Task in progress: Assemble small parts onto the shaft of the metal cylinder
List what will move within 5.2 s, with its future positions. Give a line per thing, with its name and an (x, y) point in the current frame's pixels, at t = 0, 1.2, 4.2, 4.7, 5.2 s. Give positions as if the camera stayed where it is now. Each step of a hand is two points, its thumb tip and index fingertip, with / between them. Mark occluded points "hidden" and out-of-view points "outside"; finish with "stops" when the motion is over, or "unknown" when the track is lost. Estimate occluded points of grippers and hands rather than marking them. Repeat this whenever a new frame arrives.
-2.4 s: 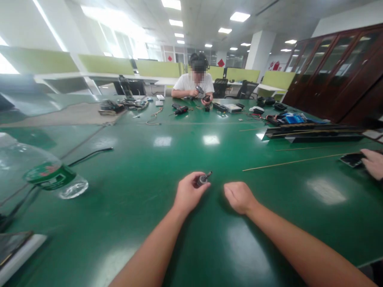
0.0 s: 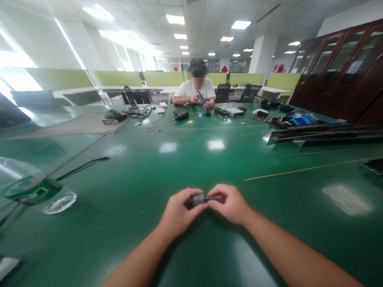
metal cylinder with shaft: (198, 199) (191, 192) hidden hidden hidden
left hand: (205, 205)/(203, 196) (198, 194)/(195, 186) unknown
right hand: (210, 202)/(208, 200) (215, 191)/(216, 195) (205, 203)/(212, 204) (206, 203)/(212, 204) (209, 203)/(216, 205)

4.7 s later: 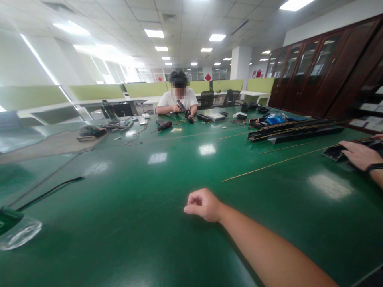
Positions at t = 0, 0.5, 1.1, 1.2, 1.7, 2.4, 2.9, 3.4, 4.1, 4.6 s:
metal cylinder with shaft: hidden hidden (187, 203) (188, 203) (187, 203) (186, 200) (183, 197) (178, 198) stops
right hand: (183, 212)/(191, 212) (186, 212)/(194, 212) (192, 204)/(200, 206) (191, 204)/(200, 208) (189, 205)/(200, 208) (189, 202)/(197, 208) (188, 198)/(197, 207) (189, 203)/(189, 193) (190, 202)/(189, 197) (190, 200)/(190, 196)

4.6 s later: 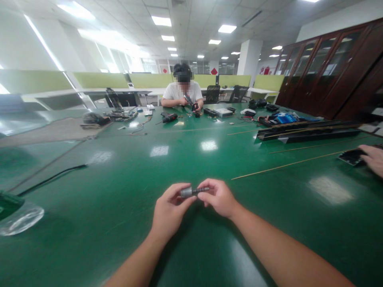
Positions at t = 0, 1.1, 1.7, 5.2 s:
left hand: (194, 196)/(190, 187) (192, 194)/(186, 184) (191, 192)/(184, 183) unknown
right hand: (198, 196)/(199, 192) (203, 189)/(204, 187) (207, 183)/(208, 184) (206, 189)/(209, 202)

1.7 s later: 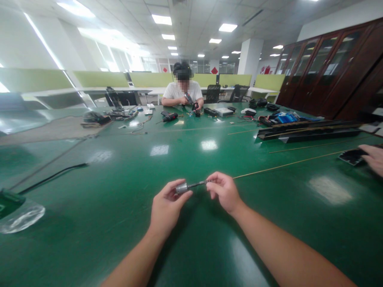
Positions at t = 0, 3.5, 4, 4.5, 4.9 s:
metal cylinder with shaft: hidden hidden hidden (155, 213) (200, 197)
right hand: (208, 182)/(209, 183) (207, 188)/(210, 201) (207, 188)/(210, 201) (213, 181)/(214, 194) (208, 192)/(210, 204)

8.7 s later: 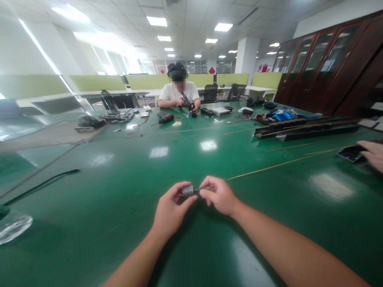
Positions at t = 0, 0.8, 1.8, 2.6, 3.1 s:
metal cylinder with shaft: (188, 191) (188, 190) (185, 189) (183, 188) (176, 185)
left hand: (195, 195)/(191, 185) (194, 195)/(191, 181) (193, 194)/(189, 183) (192, 191)/(186, 182) (181, 184)/(171, 186)
right hand: (201, 193)/(202, 191) (199, 192)/(201, 192) (201, 190)/(203, 188) (209, 174)/(213, 190) (207, 175)/(214, 192)

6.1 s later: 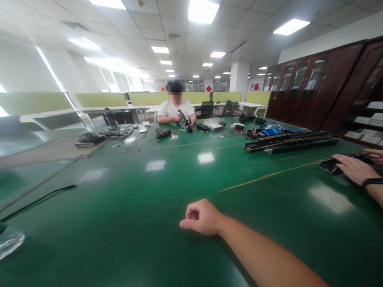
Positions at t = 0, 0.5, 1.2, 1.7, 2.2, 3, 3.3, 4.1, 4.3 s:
metal cylinder with shaft: hidden hidden (173, 210) (181, 215) (179, 217) (180, 215) (179, 212) stops
right hand: (179, 227)/(188, 224) (179, 228)/(189, 225) (193, 212)/(192, 213) (189, 220)/(187, 213) (187, 224)/(189, 220) (188, 218)/(188, 219) (191, 218)/(187, 220) (189, 215)/(188, 219) (189, 215)/(189, 219)

